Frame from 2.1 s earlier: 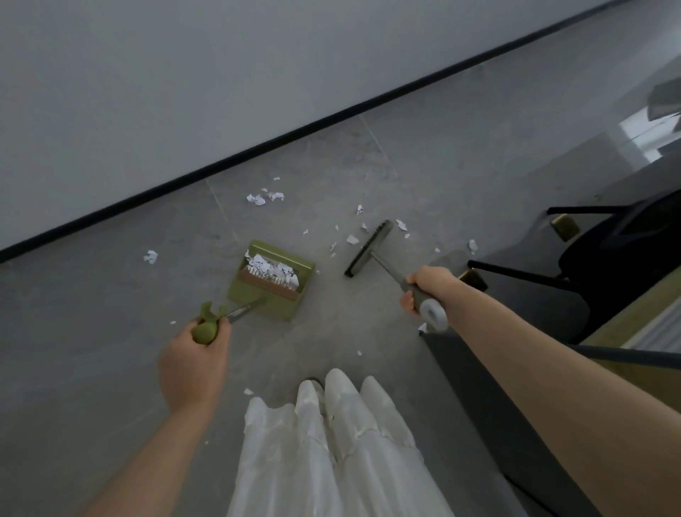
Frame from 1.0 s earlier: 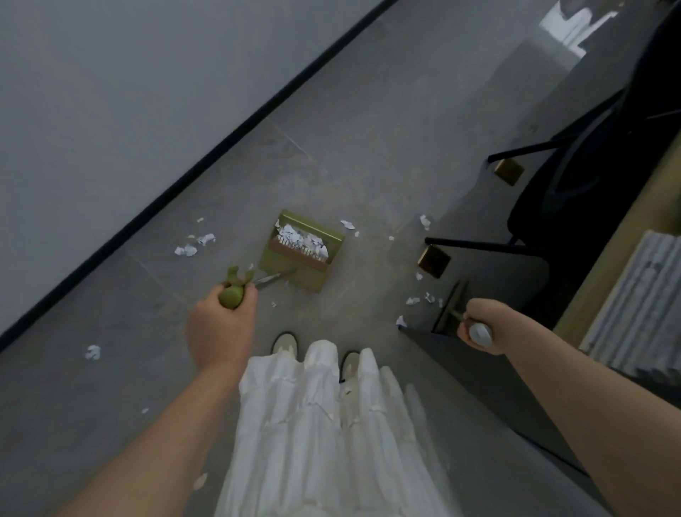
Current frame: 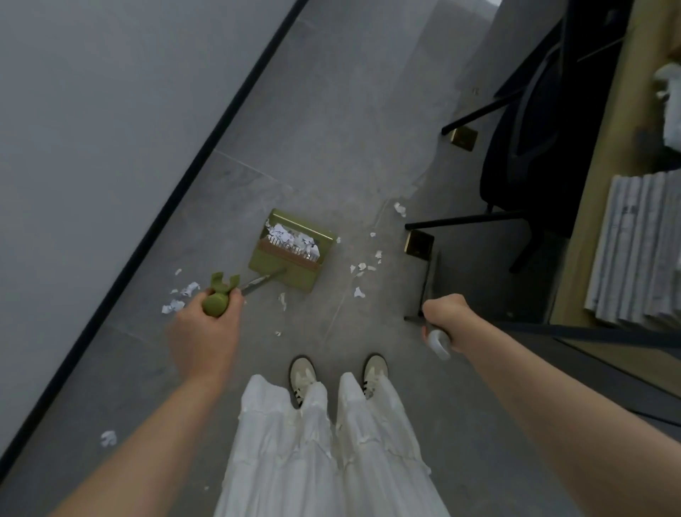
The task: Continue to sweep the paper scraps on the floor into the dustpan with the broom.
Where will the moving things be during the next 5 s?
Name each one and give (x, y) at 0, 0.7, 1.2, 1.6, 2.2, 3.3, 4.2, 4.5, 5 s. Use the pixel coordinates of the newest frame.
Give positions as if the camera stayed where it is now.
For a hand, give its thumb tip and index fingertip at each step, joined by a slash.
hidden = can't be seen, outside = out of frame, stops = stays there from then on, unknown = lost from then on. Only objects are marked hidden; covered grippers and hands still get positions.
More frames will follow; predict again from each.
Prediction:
green long-handled dustpan: (288, 258) (284, 239) (315, 187) (325, 163) (299, 180) (314, 150) (314, 216) (340, 209) (387, 150)
grey-handled broom: (431, 290) (381, 263) (437, 175) (424, 166) (382, 214) (417, 174) (413, 265) (450, 269) (492, 242)
white paper scraps: (293, 241) (288, 221) (315, 169) (324, 147) (299, 162) (313, 133) (318, 196) (345, 190) (396, 136)
left hand: (233, 287)/(228, 315) (231, 260)/(229, 287) (268, 210)/(273, 236) (282, 192)/(288, 214) (254, 200)/(254, 229) (272, 176)/(274, 203) (280, 226)/(275, 251) (302, 215)/(296, 240) (362, 156)/(350, 178)
right hand: (427, 313)/(427, 317) (397, 281)/(400, 287) (437, 203)/(441, 206) (432, 191)/(439, 194) (404, 228)/(406, 231) (425, 193)/(434, 198) (425, 288)/(425, 294) (461, 275)/(461, 277) (484, 257)/(487, 263)

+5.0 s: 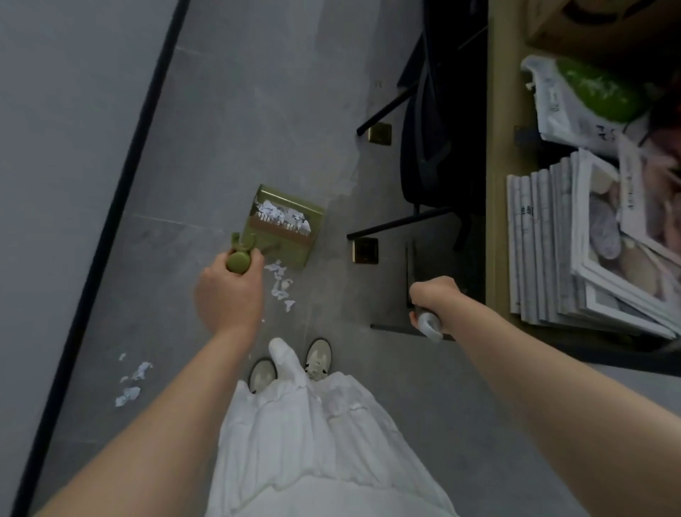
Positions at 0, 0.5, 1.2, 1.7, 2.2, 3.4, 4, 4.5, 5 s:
green long-handled dustpan: (280, 233) (314, 184) (351, 173) (315, 178) (222, 197) (110, 394) outside outside outside
grey-handled broom: (413, 279) (429, 306) (448, 309) (413, 267) (307, 295) (287, 348) (211, 508) (184, 498) outside
white paper scraps: (284, 216) (319, 171) (356, 163) (320, 166) (226, 179) (95, 378) outside outside outside
left hand: (254, 249)/(249, 273) (289, 195)/(284, 212) (328, 184)/(322, 197) (287, 188)/(280, 208) (192, 207)/(190, 229) (61, 446)/(83, 465) outside outside outside
right hand: (409, 297)/(414, 300) (423, 280)/(431, 286) (439, 291)/(447, 294) (402, 285)/(404, 286) (295, 327)/(299, 329) (310, 370)/(314, 368) (248, 503)/(255, 511) (215, 491)/(226, 498) outside

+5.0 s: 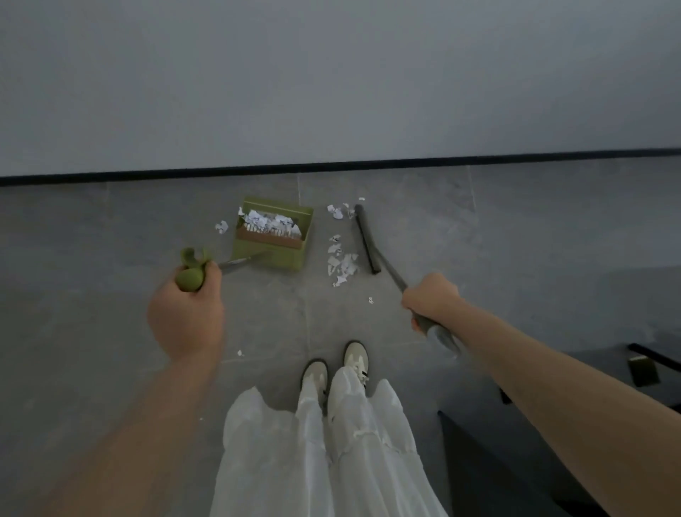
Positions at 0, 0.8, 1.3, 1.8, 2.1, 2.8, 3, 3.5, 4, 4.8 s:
green long-handled dustpan: (270, 241) (236, 273) (184, 394) (161, 480) (183, 484) outside outside outside outside outside
grey-handled broom: (390, 270) (372, 254) (335, 385) (358, 432) (381, 455) (320, 514) (333, 513) (315, 448) outside outside
white paper scraps: (271, 224) (232, 257) (181, 377) (160, 461) (181, 467) outside outside outside outside outside
left hand: (205, 261)/(204, 289) (165, 317)/(173, 344) (107, 442)/(114, 470) outside outside outside outside outside outside outside
right hand: (409, 297)/(415, 308) (391, 279)/(396, 282) (364, 427)/(371, 428) (380, 463)/(389, 473) (400, 479)/(404, 497) outside outside (324, 469)/(333, 476) outside outside

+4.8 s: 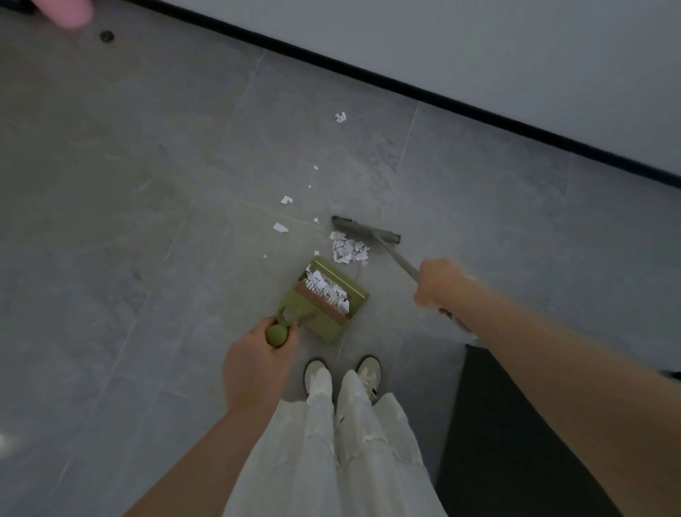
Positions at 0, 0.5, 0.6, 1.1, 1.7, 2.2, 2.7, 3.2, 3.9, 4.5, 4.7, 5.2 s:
green long-handled dustpan: (321, 304) (338, 316) (340, 316) (340, 317) (328, 314) (282, 237) (257, 126) (254, 52) (232, 54) (187, 136) (175, 185) (149, 257)
grey-handled broom: (400, 260) (425, 284) (431, 282) (415, 324) (429, 299) (402, 232) (380, 111) (361, 35) (344, 84) (314, 194) (321, 237) (291, 252)
white paper scraps: (327, 289) (343, 300) (344, 300) (345, 299) (334, 296) (284, 216) (256, 107) (252, 36) (227, 39) (179, 116) (168, 164) (139, 237)
left hand: (290, 323)/(288, 338) (310, 332)/(307, 351) (311, 334)/(307, 354) (313, 335)/(310, 353) (296, 329)/(292, 354) (242, 256)/(237, 283) (219, 149)/(222, 171) (217, 80)/(220, 92) (189, 84)/(195, 102) (125, 162)/(133, 188) (110, 209)/(122, 233) (79, 290)/(87, 317)
right hand: (423, 289)/(427, 278) (454, 316)/(460, 315) (455, 313)/(461, 313) (447, 349)/(451, 351) (461, 323)/(465, 325) (429, 252)/(436, 258) (395, 124)/(399, 131) (375, 51)/(377, 54) (366, 99)/(371, 100) (361, 204)/(360, 202) (369, 247)/(369, 244) (342, 276)/(337, 264)

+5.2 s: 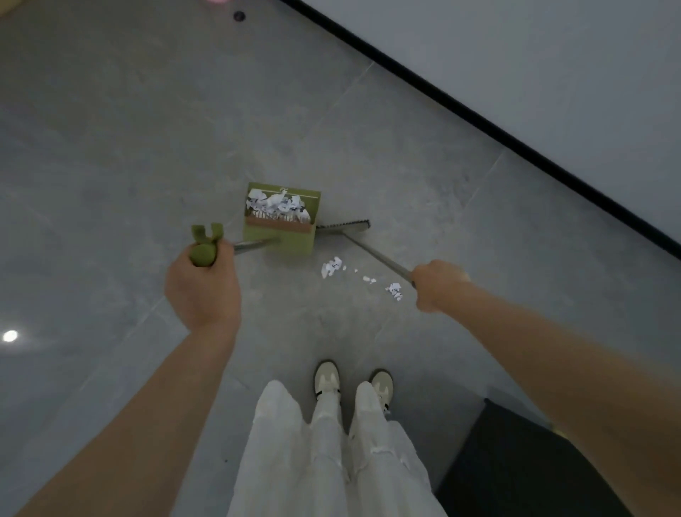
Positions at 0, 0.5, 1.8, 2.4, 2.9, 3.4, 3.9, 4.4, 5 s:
green long-handled dustpan: (279, 225) (291, 254) (302, 298) (349, 307) (327, 326) (305, 361) (310, 372) (303, 377) (302, 370)
grey-handled broom: (380, 257) (421, 312) (437, 321) (504, 304) (461, 352) (418, 378) (379, 400) (399, 395) (372, 389)
white paper scraps: (278, 206) (289, 236) (299, 279) (350, 288) (336, 309) (316, 349) (322, 359) (315, 363) (315, 358)
left hand: (220, 235)/(218, 260) (232, 268)/(232, 291) (242, 321)/(246, 346) (277, 332)/(275, 360) (260, 338)/(249, 361) (246, 361)/(239, 368) (276, 370)/(265, 378) (263, 378)/(252, 389) (266, 382)/(261, 389)
right hand: (424, 295)/(418, 281) (491, 338)/(478, 326) (504, 332)/(490, 321) (553, 339)/(548, 332) (478, 386)/(481, 400) (428, 413)/(430, 431) (405, 449)/(407, 465) (437, 443)/(438, 442) (397, 434)/(399, 439)

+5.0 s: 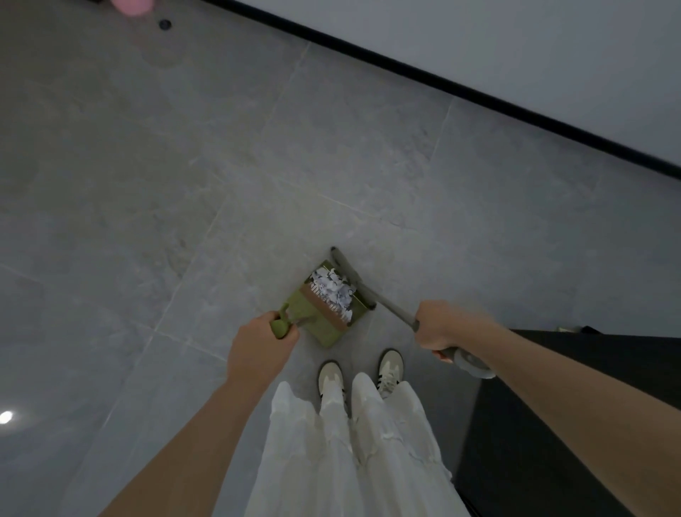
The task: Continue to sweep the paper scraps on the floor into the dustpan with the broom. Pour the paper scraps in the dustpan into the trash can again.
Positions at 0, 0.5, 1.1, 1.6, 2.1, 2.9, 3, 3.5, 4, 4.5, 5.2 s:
green long-handled dustpan: (325, 306) (321, 310) (286, 221) (276, 58) outside outside outside outside outside outside outside
grey-handled broom: (392, 307) (380, 326) (352, 230) (343, 66) outside outside outside outside outside outside outside
white paper scraps: (333, 292) (326, 300) (290, 208) (277, 44) outside outside outside outside outside outside outside
left hand: (295, 324)/(291, 332) (293, 336)/(288, 353) (254, 245)/(247, 269) (232, 75)/(231, 93) outside outside outside outside outside outside outside
right hand: (424, 336)/(427, 342) (422, 360)/(420, 353) (400, 260)/(402, 261) (388, 72)/(379, 73) outside outside outside outside outside outside outside

